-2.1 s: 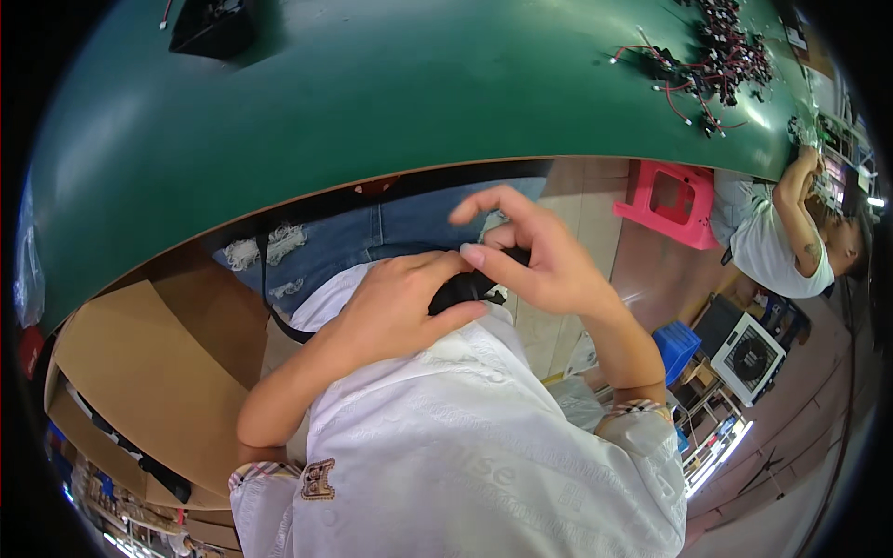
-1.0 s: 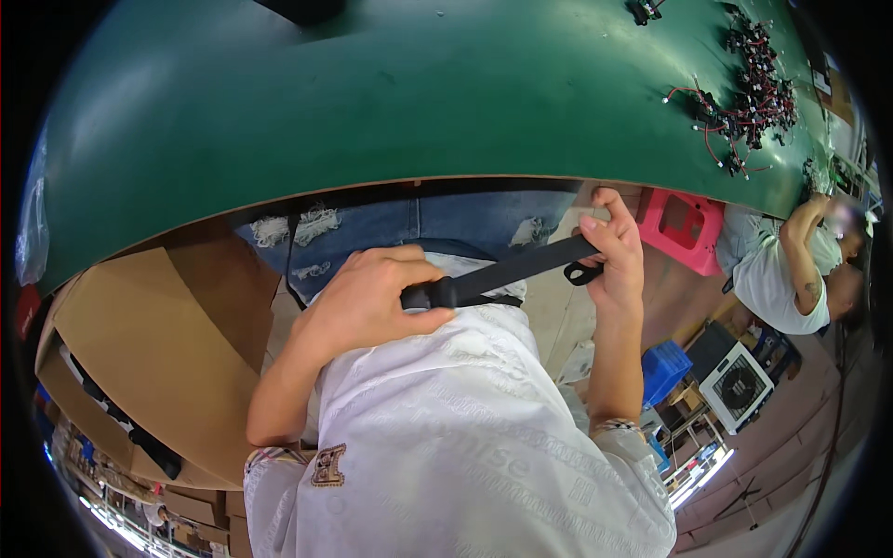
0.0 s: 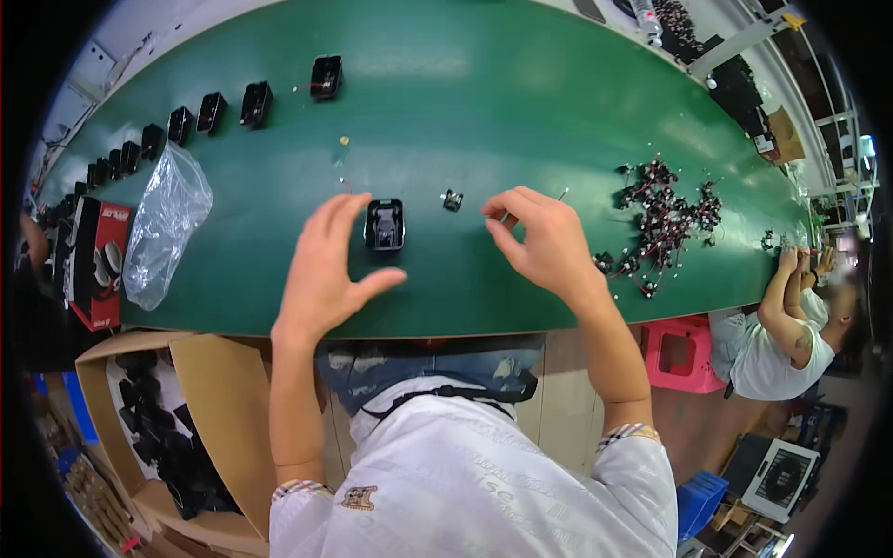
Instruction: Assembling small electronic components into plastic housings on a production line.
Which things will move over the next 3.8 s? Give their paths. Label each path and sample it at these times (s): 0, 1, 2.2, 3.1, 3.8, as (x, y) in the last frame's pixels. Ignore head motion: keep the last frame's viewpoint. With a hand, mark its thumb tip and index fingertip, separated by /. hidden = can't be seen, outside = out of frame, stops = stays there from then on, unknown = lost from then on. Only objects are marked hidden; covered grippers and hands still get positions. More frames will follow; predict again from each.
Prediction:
black plastic housing: (384, 225) (419, 166) (428, 161) (418, 148) (434, 147)
small wired circuit board: (452, 199) (428, 177) (446, 151) (429, 154) hidden
left hand: (391, 266)/(365, 199) (391, 179)/(428, 140) (418, 162)/(419, 140) (400, 161)/(403, 114) (420, 130)/(433, 119)
right hand: (492, 229)/(492, 216) (440, 179)/(434, 171) (450, 154)/(461, 157) (446, 161)/(452, 129) (453, 164)/(444, 164)

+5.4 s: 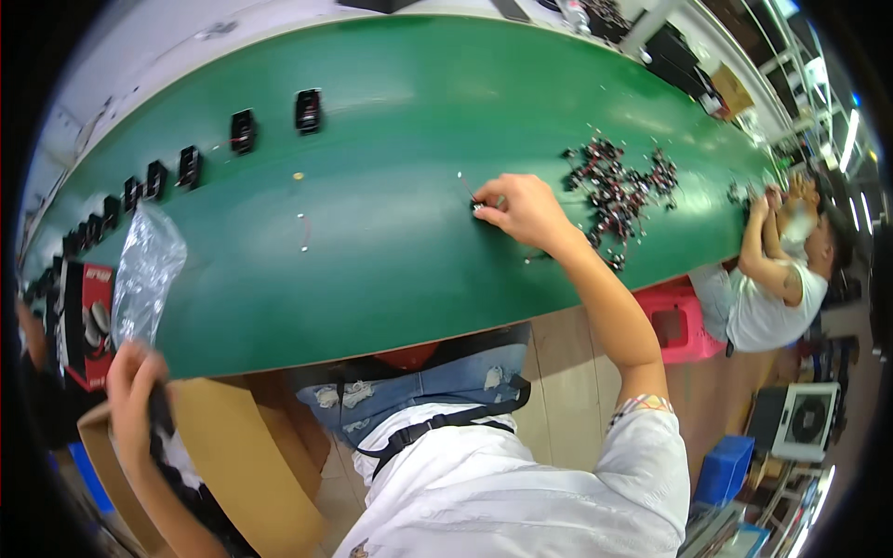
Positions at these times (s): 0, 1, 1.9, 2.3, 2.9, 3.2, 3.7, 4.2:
black plastic housing: (159, 407) (401, 196) (402, 182) (392, 185) (399, 197) (397, 193) (369, 148) (368, 115)
small wired circuit board: (477, 206) (408, 195) (413, 200) hidden hidden hidden hidden hidden
left hand: (145, 353)/(147, 357) (415, 228)/(406, 164) (421, 216)/(399, 155) (412, 219)/(403, 151) (427, 237)/(406, 166) (427, 221)/(400, 164) (397, 192)/(359, 137) (130, 386)/(122, 374)
right hand: (477, 217)/(481, 204) (415, 196)/(420, 188) (415, 198)/(420, 196) (419, 211)/(415, 201) (429, 214)/(419, 214) (425, 220)/(410, 206) (384, 170)/(390, 158) (374, 138)/(380, 112)

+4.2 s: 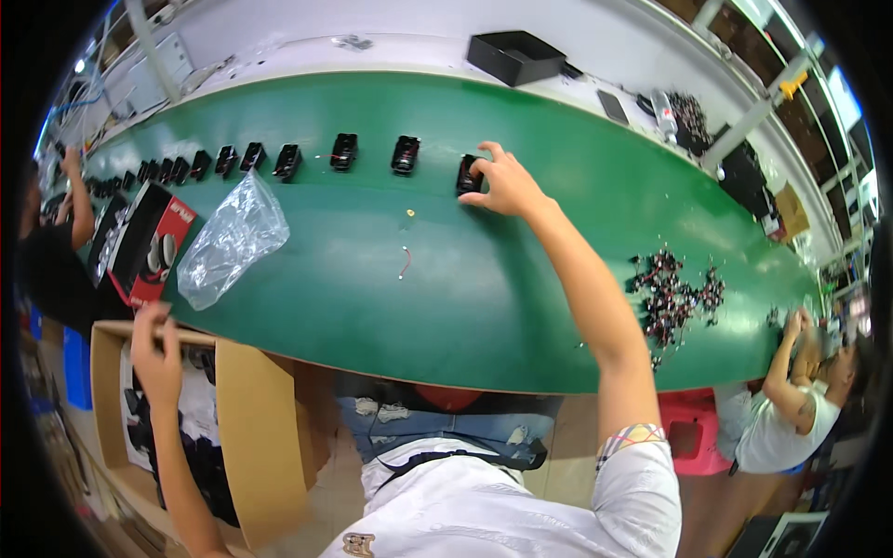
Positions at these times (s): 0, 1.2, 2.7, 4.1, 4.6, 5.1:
black plastic housing: (470, 176) (448, 169) stops
black plastic housing: hidden (182, 397) (479, 223) (484, 229) (483, 241) (485, 168)
small wired circuit board: hidden (545, 268) (499, 245) (489, 260) hidden hidden
left hand: (170, 329)/(166, 315) (186, 402)/(182, 385) (475, 257)/(476, 223) (470, 234)/(483, 246) (484, 233)/(485, 260) (218, 239)/(224, 253)
right hand: (468, 197)/(479, 176) (545, 270)/(536, 258) (506, 253)/(508, 242) (489, 278)/(491, 253) (498, 279)/(492, 257) (481, 188)/(486, 176)

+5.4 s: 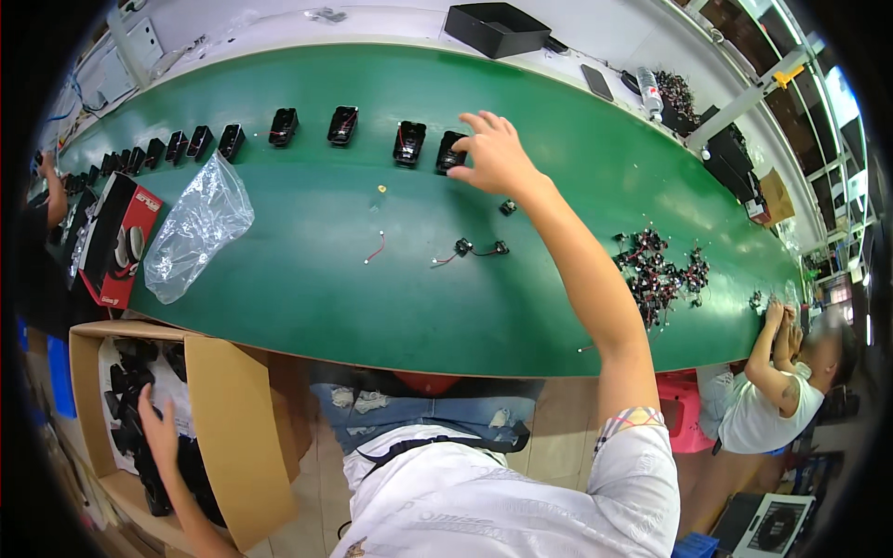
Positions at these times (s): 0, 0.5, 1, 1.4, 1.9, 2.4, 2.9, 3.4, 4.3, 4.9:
black plastic housing: hidden hidden (134, 388) (397, 247) (432, 232) (453, 242) (448, 247) (460, 239) (442, 251) (454, 228)
small wired circuit board: (508, 206) (513, 207) (496, 202) (457, 239) (451, 237) (455, 231) (450, 235) (448, 246) (444, 265) hidden
left hand: (158, 398)/(148, 385) (212, 434)/(206, 417) (132, 390)/(129, 376) (391, 220)/(408, 211) (426, 209)/(453, 205) (445, 217)/(472, 217) (444, 221)/(468, 212) (463, 245)/(463, 213) (431, 210)/(437, 242) (451, 214)/(465, 224)
right hand: (458, 170)/(466, 155) (512, 212)/(525, 214) (498, 203)/(497, 195) (470, 234)/(466, 230) (461, 243)/(464, 237) (461, 236)/(467, 229) (457, 244)/(464, 237) (474, 241)/(478, 216) (455, 283)/(451, 256) (469, 268)/(465, 242)

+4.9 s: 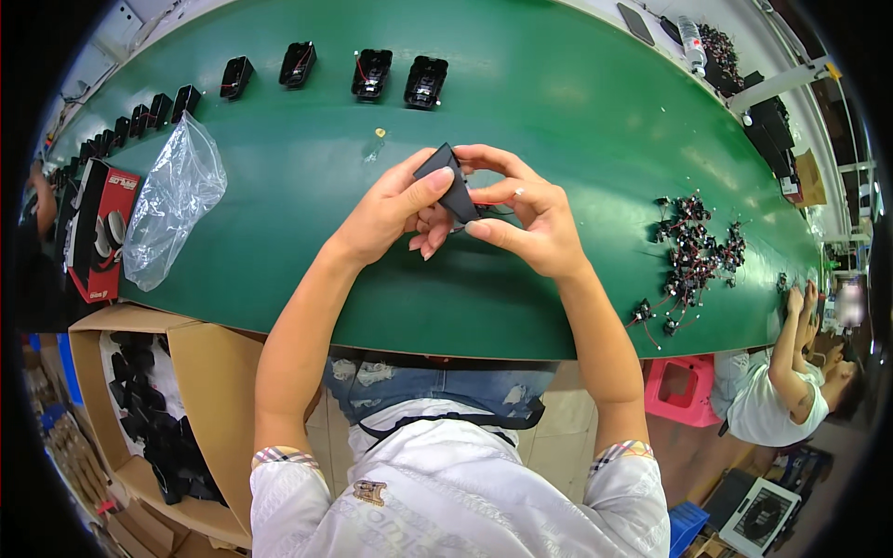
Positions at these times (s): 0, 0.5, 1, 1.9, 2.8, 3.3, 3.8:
black plastic housing: (449, 184) (455, 186) (461, 159) (451, 81) stops
black plastic housing: hidden hidden hidden hidden (169, 351) (136, 360) (408, 267)
small wired circuit board: (522, 209) (522, 209) (522, 209) (522, 209) (530, 197) (541, 190) (500, 269)
left hand: (444, 166)/(466, 177) (443, 161)/(460, 177) (422, 139)/(447, 164) (165, 381)/(150, 369) (200, 358)/(184, 348) (148, 358)/(131, 350) (390, 286)/(422, 221)
right hand: (469, 237)/(465, 202) (468, 233)/(458, 204) (464, 186)/(460, 170) (519, 148)/(515, 116) (528, 195)/(529, 189) (539, 193)/(542, 186) (507, 260)/(519, 253)

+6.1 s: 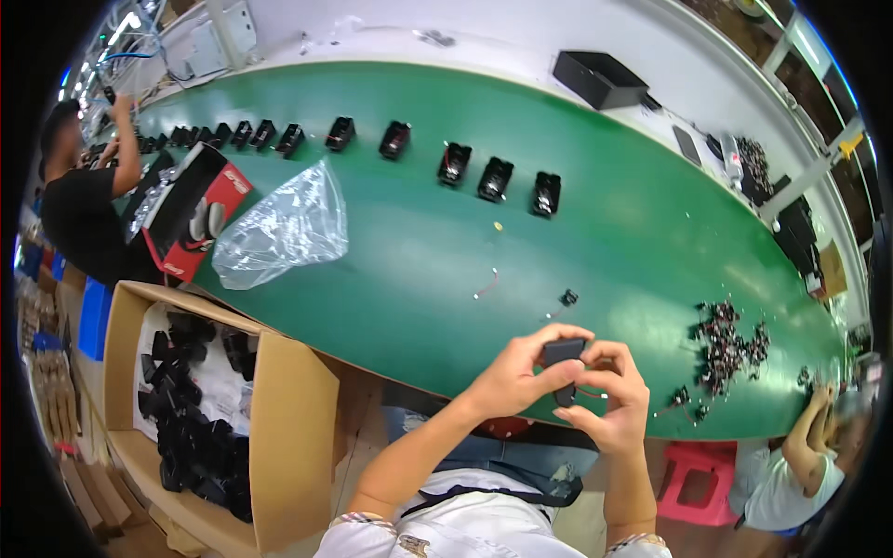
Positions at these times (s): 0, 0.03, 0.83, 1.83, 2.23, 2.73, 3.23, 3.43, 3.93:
black plastic housing: (564, 367) (563, 365) (613, 219) (593, 217) stops
black plastic housing: hidden hidden hidden (197, 432) (390, 398) (545, 322) (549, 358) (555, 365) (553, 369)
small wired circuit board: (569, 297) (569, 297) (569, 297) (581, 305) (574, 328) (586, 327) (560, 378) (545, 384) (544, 384)
left hand: (579, 367)/(587, 337) (578, 367)/(586, 336) (420, 364)/(418, 335) (201, 435)/(189, 419) (394, 338)/(376, 354) (560, 309)/(543, 299) (534, 342)/(533, 355) (537, 355)/(530, 368) (544, 370)/(524, 379)
right hand: (556, 411)/(573, 378) (554, 410)/(571, 377) (598, 243)/(609, 231) (592, 311)/(585, 302) (580, 332)/(580, 328) (594, 332)/(598, 329) (569, 382)/(576, 378) (560, 387)/(567, 383) (549, 392)/(558, 383)

